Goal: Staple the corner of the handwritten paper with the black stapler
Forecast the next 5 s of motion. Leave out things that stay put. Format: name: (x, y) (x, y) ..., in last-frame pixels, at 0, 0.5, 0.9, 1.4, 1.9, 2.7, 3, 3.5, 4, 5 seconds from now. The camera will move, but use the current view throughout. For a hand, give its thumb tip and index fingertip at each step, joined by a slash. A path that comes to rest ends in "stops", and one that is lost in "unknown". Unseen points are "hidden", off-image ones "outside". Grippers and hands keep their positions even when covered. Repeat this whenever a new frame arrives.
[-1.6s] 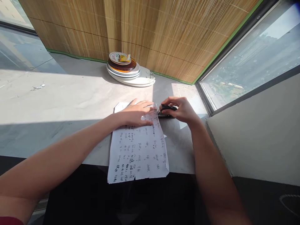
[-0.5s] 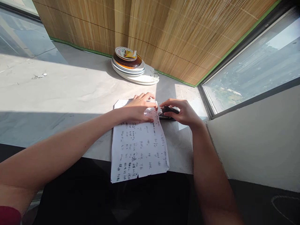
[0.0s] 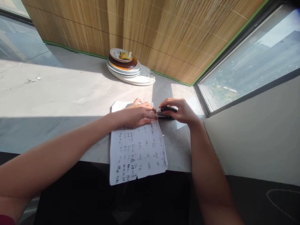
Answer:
black stapler: (167, 112) (162, 111) (160, 112) (160, 110) (158, 113) (159, 112) (158, 112) (158, 113) (158, 112) (153, 114)
left hand: (151, 123)/(158, 123) (151, 126)/(162, 122) (147, 128)/(159, 123) (145, 130)/(156, 122) (145, 131)/(157, 124) (147, 128)/(156, 122) stops
right hand: (162, 112)/(159, 110) (155, 112)/(154, 108) (155, 113)/(150, 107) (155, 112)/(151, 106) (153, 114)/(149, 108) (154, 113)/(150, 107) (154, 113)/(148, 109) (153, 112)/(147, 109) (153, 112)/(146, 110) (151, 114)/(144, 114)

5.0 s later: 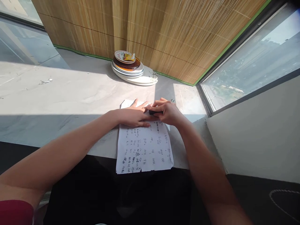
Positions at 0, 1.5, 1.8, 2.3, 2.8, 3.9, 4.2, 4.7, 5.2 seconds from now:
black stapler: (156, 112) (163, 109) (167, 108) (167, 108) (167, 108) (157, 103) (154, 109) (158, 107) (158, 112)
handwritten paper: (144, 137) (143, 138) (142, 137) (139, 136) (140, 136) (138, 132) (137, 133) (137, 132) (127, 130)
left hand: (150, 126)/(158, 121) (149, 126)/(159, 121) (148, 123)/(155, 114) (147, 120)/(148, 117) (147, 120)/(149, 117) (147, 114)/(147, 110) (143, 113)/(142, 105) (141, 110)/(142, 101) (131, 96)/(135, 91)
right hand: (154, 113)/(147, 112) (160, 109)/(152, 106) (164, 109)/(157, 104) (164, 109)/(158, 103) (164, 109)/(158, 103) (155, 103)/(158, 104) (154, 116)/(155, 112) (156, 114)/(158, 111) unknown

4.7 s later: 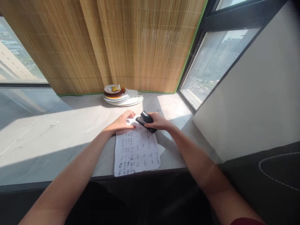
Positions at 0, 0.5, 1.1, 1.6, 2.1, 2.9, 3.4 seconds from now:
black stapler: (147, 121) (150, 124) (152, 127) (152, 127) (152, 127) (134, 131) (130, 133)
handwritten paper: (137, 148) (122, 158) stops
left hand: (134, 127)/(132, 120) (123, 117)/(126, 113) (96, 136)/(102, 130) (59, 141)/(69, 138) (80, 140)/(87, 138) (117, 144)/(117, 135) (118, 146)/(117, 136)

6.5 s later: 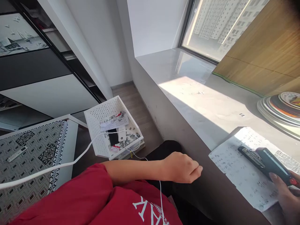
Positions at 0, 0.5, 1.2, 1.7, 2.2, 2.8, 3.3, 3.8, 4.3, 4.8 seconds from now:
black stapler: hidden hidden (268, 159) (270, 160) (266, 160) (272, 162) (273, 162) (269, 161) (259, 157) (264, 156)
left hand: (202, 170)/(190, 173) (235, 145)/(234, 149) (228, 134)/(239, 137) (229, 134)/(237, 133) (230, 135)/(237, 134) (232, 134)/(235, 133) (233, 132)/(236, 134) (234, 133)/(237, 134) (233, 130)/(237, 134) (229, 136)/(236, 137)

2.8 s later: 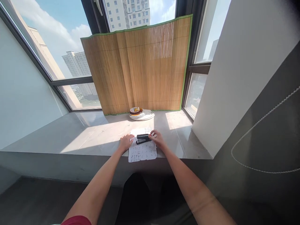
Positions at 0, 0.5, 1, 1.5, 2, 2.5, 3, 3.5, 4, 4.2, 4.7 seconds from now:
black stapler: (143, 139) (143, 138) (143, 139) (143, 140) (142, 138) (143, 139) (143, 138) (143, 140) (142, 141) (139, 141) (137, 143)
left hand: (132, 140)/(134, 137) (131, 139)/(134, 137) (131, 139)/(134, 137) (130, 138)/(134, 137) (132, 142)/(135, 139) (130, 136)/(132, 134) (127, 134)/(131, 132) (124, 134)/(130, 133) (114, 141)/(122, 135) (118, 140)/(125, 135) (126, 140)/(129, 136)
right hand: (149, 136)/(150, 136) (147, 139)/(150, 136) (150, 134)/(149, 137) (150, 140)/(149, 134) (150, 141)/(147, 134) (150, 141)/(149, 128) (150, 142)/(148, 133) (150, 139)/(151, 132) (147, 142)/(144, 140) (145, 143)/(141, 141) (141, 151)/(135, 151)

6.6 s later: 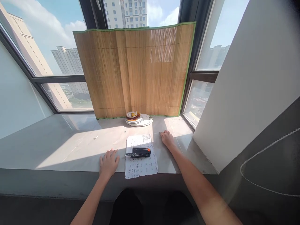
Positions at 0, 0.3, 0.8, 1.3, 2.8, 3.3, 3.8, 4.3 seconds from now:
black stapler: (141, 153) (141, 153) (141, 153) (141, 153) (141, 153) (141, 153) (149, 144) (151, 137)
left hand: (117, 156)/(117, 152) (118, 152)/(118, 152) (132, 147)/(136, 145) (134, 138)/(137, 139) (130, 131)/(130, 130) (141, 133)/(141, 132) (142, 132)/(143, 132) (142, 131)/(142, 129)
right hand: (162, 135)/(159, 135) (167, 135)/(166, 137) (165, 131)/(165, 133) (163, 132)/(160, 132) (149, 141)/(146, 139) (153, 140)/(154, 141) (150, 146)/(147, 144) (152, 138)/(150, 136)

